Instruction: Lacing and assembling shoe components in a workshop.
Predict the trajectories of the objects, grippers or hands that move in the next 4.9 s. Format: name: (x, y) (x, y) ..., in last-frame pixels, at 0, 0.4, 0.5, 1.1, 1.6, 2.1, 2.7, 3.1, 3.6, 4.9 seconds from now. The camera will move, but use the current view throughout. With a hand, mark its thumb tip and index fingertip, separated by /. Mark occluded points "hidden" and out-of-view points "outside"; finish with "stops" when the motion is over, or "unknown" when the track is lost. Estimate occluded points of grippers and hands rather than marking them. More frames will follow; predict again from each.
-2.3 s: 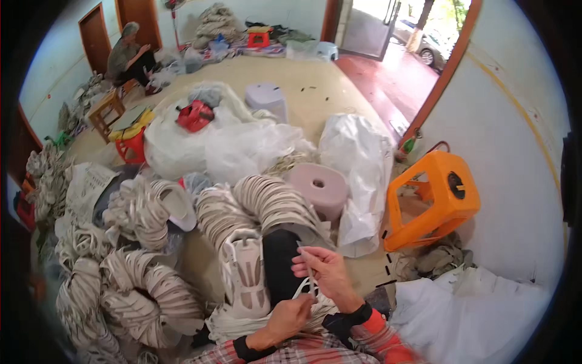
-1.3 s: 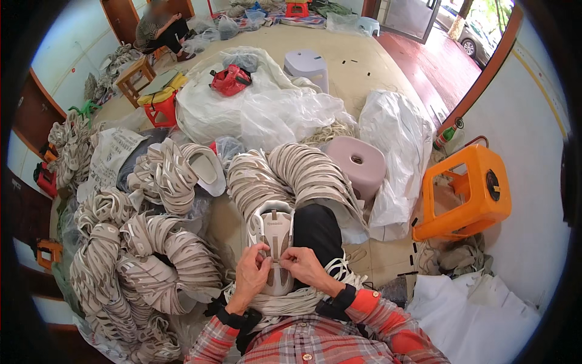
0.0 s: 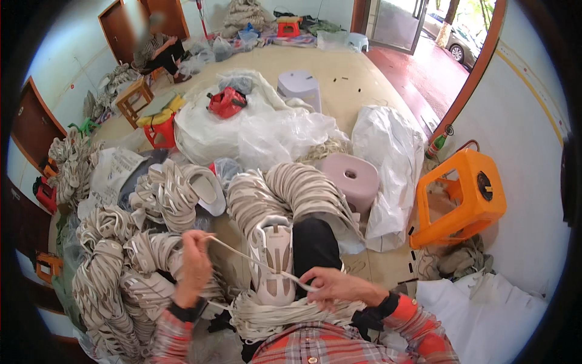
cream flat shoelace: (271, 269) (380, 263) (417, 256) (364, 254) (311, 248) (299, 272) (293, 287) (301, 201) (363, 209) (281, 284)
left hand: (211, 241)/(212, 242) (275, 174)/(275, 178) (267, 175)/(270, 175) (276, 246)/(284, 233) (267, 260)/(264, 249) (271, 268)/(271, 266) (288, 275)/(290, 273) (278, 317)/(285, 305) (281, 303)/(282, 295) (147, 291)/(142, 281)
right hand: (310, 299)/(301, 285) (395, 286)/(384, 276) (446, 250)/(439, 242) (348, 300)/(336, 287) (394, 224)/(366, 200) (311, 250)/(304, 247) (289, 269)/(285, 265) (373, 147)/(364, 147) (439, 171)/(430, 165) (509, 249)/(506, 235)

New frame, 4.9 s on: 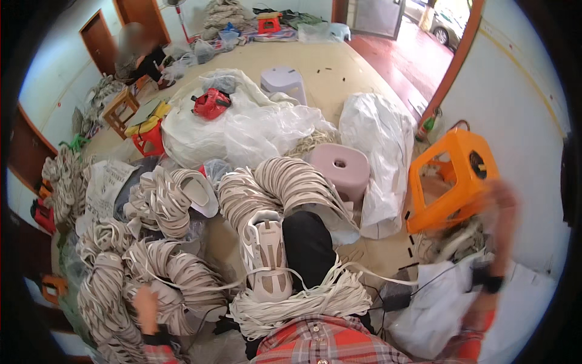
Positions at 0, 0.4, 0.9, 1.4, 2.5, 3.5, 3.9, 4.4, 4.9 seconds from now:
cream flat shoelace: (277, 270) (283, 268) (282, 265) (285, 268) (275, 257) (234, 235) (254, 253) (240, 271) (198, 277)
beige shoe upper: (266, 257) (266, 253) (266, 253) (267, 256) (273, 253) (276, 249) (272, 251) stops
left hand: (153, 293)/(147, 284) (279, 261)/(282, 259) (280, 264)/(285, 269) (273, 269)/(271, 267) (258, 250)/(265, 258) (103, 182)/(102, 179) (261, 276)/(260, 269) (213, 279)/(214, 278) (149, 315)/(152, 316)
right hand: (506, 221)/(502, 208) (294, 273)/(293, 269) (287, 274)/(289, 268) (288, 275)/(290, 273) (297, 275)/(299, 272) (262, 248)/(268, 254) (236, 228)/(242, 240) (234, 257)/(237, 255) (283, 209)/(292, 218)

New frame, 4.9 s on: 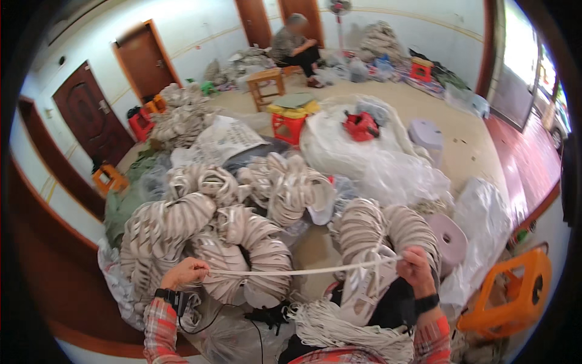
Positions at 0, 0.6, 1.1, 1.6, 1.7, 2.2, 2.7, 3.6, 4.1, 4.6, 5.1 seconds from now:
cream flat shoelace: (296, 272) (245, 291) (353, 307) (362, 304) (351, 287) (366, 286) (384, 284) (373, 298) (377, 286) (385, 295) (357, 290)
beige shoe upper: (368, 282) (368, 282) (371, 284) (376, 281) (369, 274) (379, 266) (379, 280) (379, 280) (363, 283) (383, 284) (374, 283)
left hand: (209, 272)/(210, 274) (182, 239)/(183, 239) (352, 295)/(351, 294) (358, 295)/(356, 295) (351, 291)/(348, 298) (358, 294)/(354, 298) (311, 280)/(321, 284) (338, 296)/(342, 286) (335, 272)/(331, 276) (363, 287)/(373, 279) (332, 270)/(335, 268)
right hand: (406, 253)/(408, 264) (323, 348)/(321, 343) (371, 294)/(367, 288) (370, 297)/(362, 290) (362, 302)/(354, 297) (363, 291)/(359, 294) (475, 244)/(473, 242) (468, 277)/(466, 273) (401, 285)/(400, 285) (419, 290)/(421, 281) (375, 301)/(378, 301)

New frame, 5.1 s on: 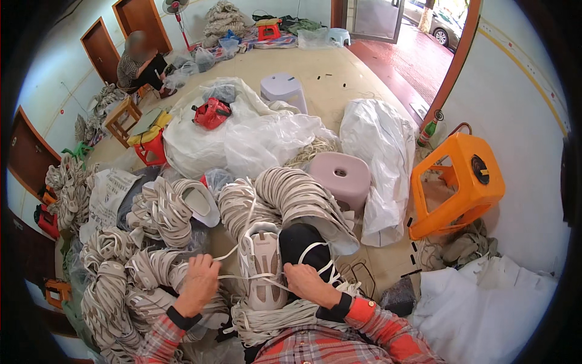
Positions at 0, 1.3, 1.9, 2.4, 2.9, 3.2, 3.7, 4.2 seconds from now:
cream flat shoelace: (259, 277) (263, 264) (258, 273) (216, 261) (189, 236) (218, 272) (266, 275) (273, 277)
left hand: (221, 273)/(222, 269) (225, 245)/(225, 249) (226, 262)/(230, 267) (47, 241)/(47, 232) unknown
right hand: (288, 276)/(291, 274) (287, 286)/(286, 281) (286, 282)/(291, 279) (284, 280)/(283, 278) (233, 252)/(237, 259) (281, 275)/(279, 272) (281, 275)/(279, 270) (286, 277)/(290, 275)

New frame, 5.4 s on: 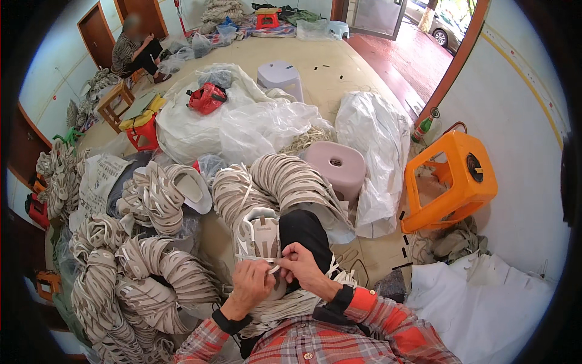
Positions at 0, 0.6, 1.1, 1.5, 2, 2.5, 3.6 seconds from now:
cream flat shoelace: (273, 266) (266, 264) (268, 264) (272, 266) (278, 266) (250, 248) (248, 244)
left hand: (269, 274)/(270, 266) (282, 287)/(288, 276) (255, 261)/(256, 257) (263, 262)/(269, 257) (268, 253)/(261, 252) (206, 223)/(202, 222) (219, 225)/(218, 226)
right hand: (278, 259)/(283, 257) (283, 267)/(286, 259) (286, 268)/(288, 263) (289, 268)/(287, 261) (291, 266)/(297, 269) (277, 253)/(276, 253) (278, 267)/(275, 262)

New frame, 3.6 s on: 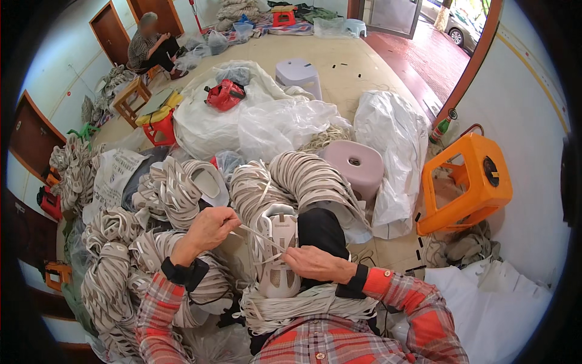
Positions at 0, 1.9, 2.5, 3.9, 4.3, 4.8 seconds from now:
cream flat shoelace: (266, 241) (256, 246) (269, 249) (220, 262) (195, 266) (234, 330)
left hand: (237, 222)/(235, 222) (222, 239)/(221, 235) (263, 254)/(261, 252) (182, 269)/(189, 264) (110, 297)/(113, 297) (172, 231)/(169, 223)
right hand: (293, 265)/(291, 259) (286, 251)/(284, 243) (279, 250)/(278, 248) (247, 260)/(250, 260) (285, 224)/(289, 231) (251, 327)/(243, 321)

